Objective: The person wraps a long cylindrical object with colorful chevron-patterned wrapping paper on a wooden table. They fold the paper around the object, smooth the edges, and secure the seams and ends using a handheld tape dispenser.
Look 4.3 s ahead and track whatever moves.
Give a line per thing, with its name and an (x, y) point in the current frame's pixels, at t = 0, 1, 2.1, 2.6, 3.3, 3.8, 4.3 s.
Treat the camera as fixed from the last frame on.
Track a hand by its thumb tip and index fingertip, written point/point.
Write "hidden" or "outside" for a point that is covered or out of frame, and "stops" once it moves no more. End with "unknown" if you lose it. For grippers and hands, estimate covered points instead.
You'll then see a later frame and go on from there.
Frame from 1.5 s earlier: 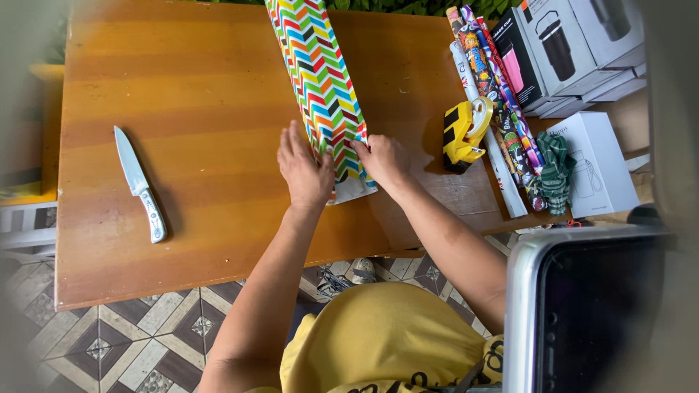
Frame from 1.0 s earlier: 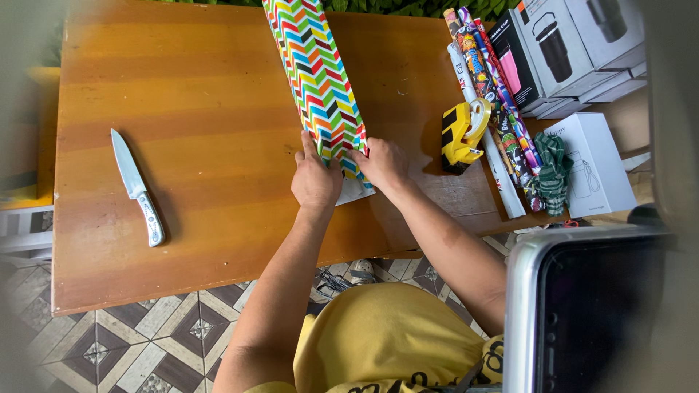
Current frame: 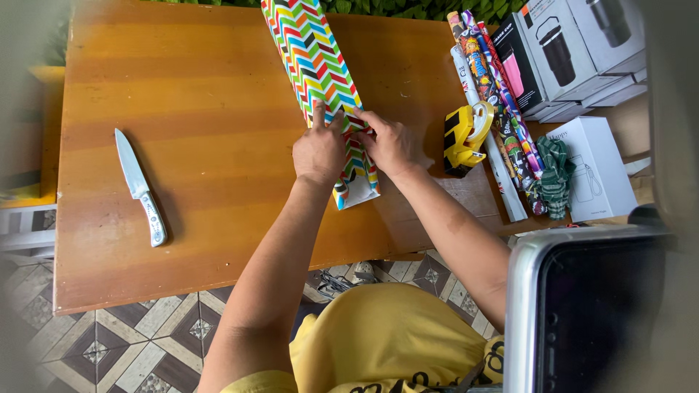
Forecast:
long package in colorful chevron wrapping paper: (320, 90) (318, 89) (316, 90) (317, 91) (290, 89) (263, 104) (264, 106)
left hand: (337, 139)/(338, 112) (344, 148)/(362, 110) (351, 158)/(374, 111) (352, 150)/(365, 116) (338, 145)/(344, 111) (338, 146)/(337, 139) (337, 154)/(340, 146)
right hand: (357, 136)/(355, 110) (363, 170)/(372, 173) (356, 168)/(369, 161) (360, 166)/(368, 170) (367, 189)/(375, 172) (370, 182)/(375, 177) (367, 170)/(369, 167)

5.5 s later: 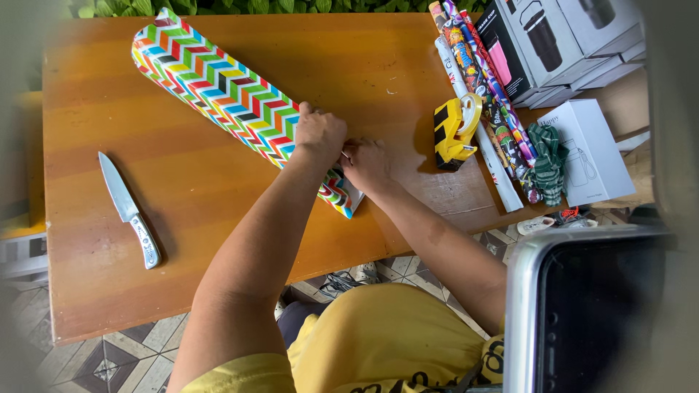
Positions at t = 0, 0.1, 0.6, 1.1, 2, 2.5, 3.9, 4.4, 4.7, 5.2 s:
long package in colorful chevron wrapping paper: (245, 110) (242, 109) (214, 128) (217, 126) (217, 134) (217, 135) (212, 135) (220, 137) (225, 134) (207, 146)
left hand: (329, 147)/(326, 143) (328, 147)/(325, 143) (323, 178)/(322, 164) (321, 183)/(309, 174) (328, 164)/(330, 107) (325, 161)/(332, 107) (324, 168)/(337, 132) (314, 176)/(322, 170) (320, 177)/(327, 167) (318, 176)/(336, 134)
right hand: (338, 154)/(343, 157) (340, 155)/(344, 154) (322, 185)/(322, 175) (330, 186)/(333, 175) (338, 162)/(348, 160) (317, 189)/(321, 168) (316, 210)/(323, 173) (310, 211)/(319, 176) (318, 198)/(326, 179) (330, 163)/(332, 153)

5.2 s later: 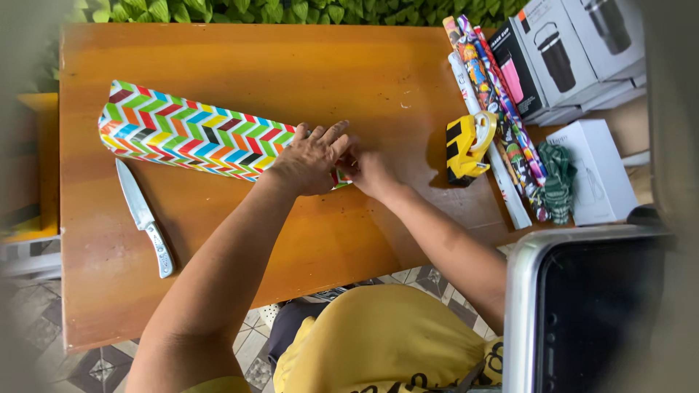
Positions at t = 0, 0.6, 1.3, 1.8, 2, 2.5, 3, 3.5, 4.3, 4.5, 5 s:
left hand: (329, 177)/(349, 137) (337, 159)/(349, 127) (346, 153)/(338, 149) (340, 162)/(333, 156) (338, 173)/(331, 155) (334, 157)/(332, 156) (335, 163)/(330, 165) (332, 169)/(334, 161) stops
right hand: (341, 165)/(344, 156) (338, 174)/(340, 159) (342, 171)/(352, 151) (340, 166)/(349, 152) (338, 174)/(348, 146) (344, 169)/(348, 170) (346, 179)/(346, 183) (354, 184)/(350, 176) (338, 194)/(343, 183) (343, 198)/(342, 191) (351, 184)/(341, 182)

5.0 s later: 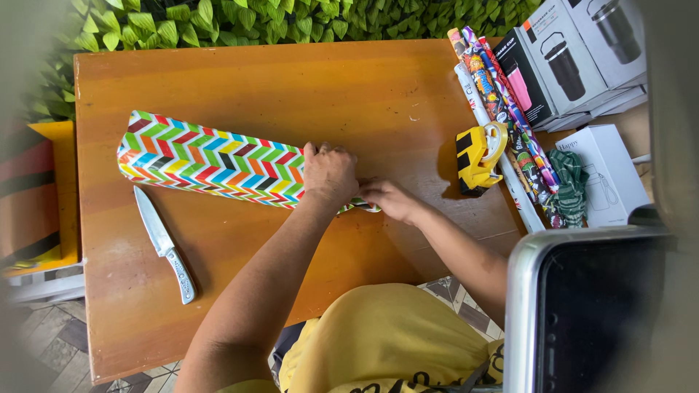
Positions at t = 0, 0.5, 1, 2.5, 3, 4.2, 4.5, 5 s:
long package in colorful chevron wrapping paper: (240, 167) (241, 166) (240, 177) (231, 197) (234, 197) (323, 96) (288, 178) (271, 199)
left hand: (345, 179)/(343, 173) (345, 183)/(351, 166) (340, 222)/(353, 195) (339, 219)/(343, 177) (357, 217)/(352, 194) (440, 116)/(446, 100) (394, 157)/(398, 144) (361, 201)/(369, 156)
right hand: (359, 196)/(350, 194) (348, 175)/(348, 180) (348, 193)/(345, 189) (351, 234)/(346, 181) (367, 225)/(345, 194) (413, 121)/(444, 86) (371, 177)/(393, 151) (356, 192)/(368, 184)

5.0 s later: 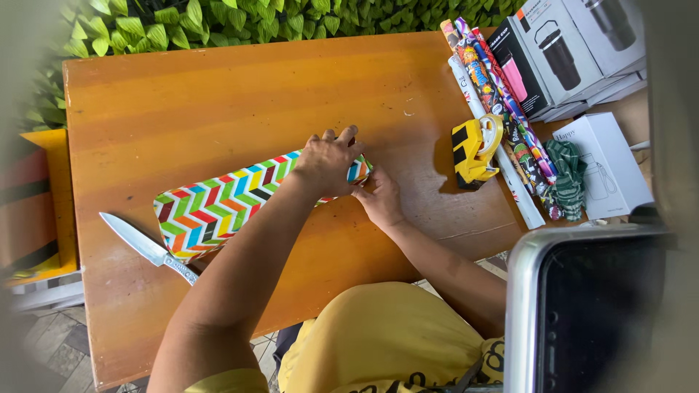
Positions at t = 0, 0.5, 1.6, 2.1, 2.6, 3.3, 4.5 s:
long package in colorful chevron wrapping paper: (260, 196) (261, 194) (277, 176) (282, 173) (280, 174) (265, 198) (267, 204)
left hand: (351, 194)/(358, 149) (355, 191)/(364, 160) (356, 191)/(383, 160) (367, 189)/(396, 157) (372, 185)/(398, 159) (361, 183)/(381, 131) (362, 177)/(352, 140)
right hand: (347, 186)/(358, 177) (371, 186)/(373, 152) (397, 157)/(378, 132) (416, 157)/(396, 117) (390, 142)/(377, 131) (371, 173)/(363, 156) (366, 167)/(364, 152)

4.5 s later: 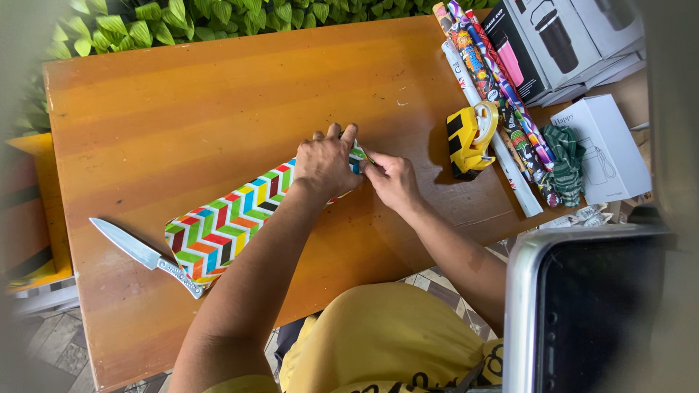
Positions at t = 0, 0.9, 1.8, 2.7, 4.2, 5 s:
long package in colorful chevron wrapping paper: (264, 205) (262, 223) (294, 169) (315, 152) (315, 133) (282, 146)
left hand: (360, 173)/(348, 136) (343, 178)/(361, 140) (382, 187)/(395, 156) (396, 156)/(413, 121) (405, 164)/(415, 150) (365, 172)/(386, 155)
right hand: (364, 163)/(361, 148) (360, 167)/(356, 155) (386, 184)/(394, 153) (418, 147)/(425, 136) (421, 162)/(412, 145) (455, 134)/(450, 141)

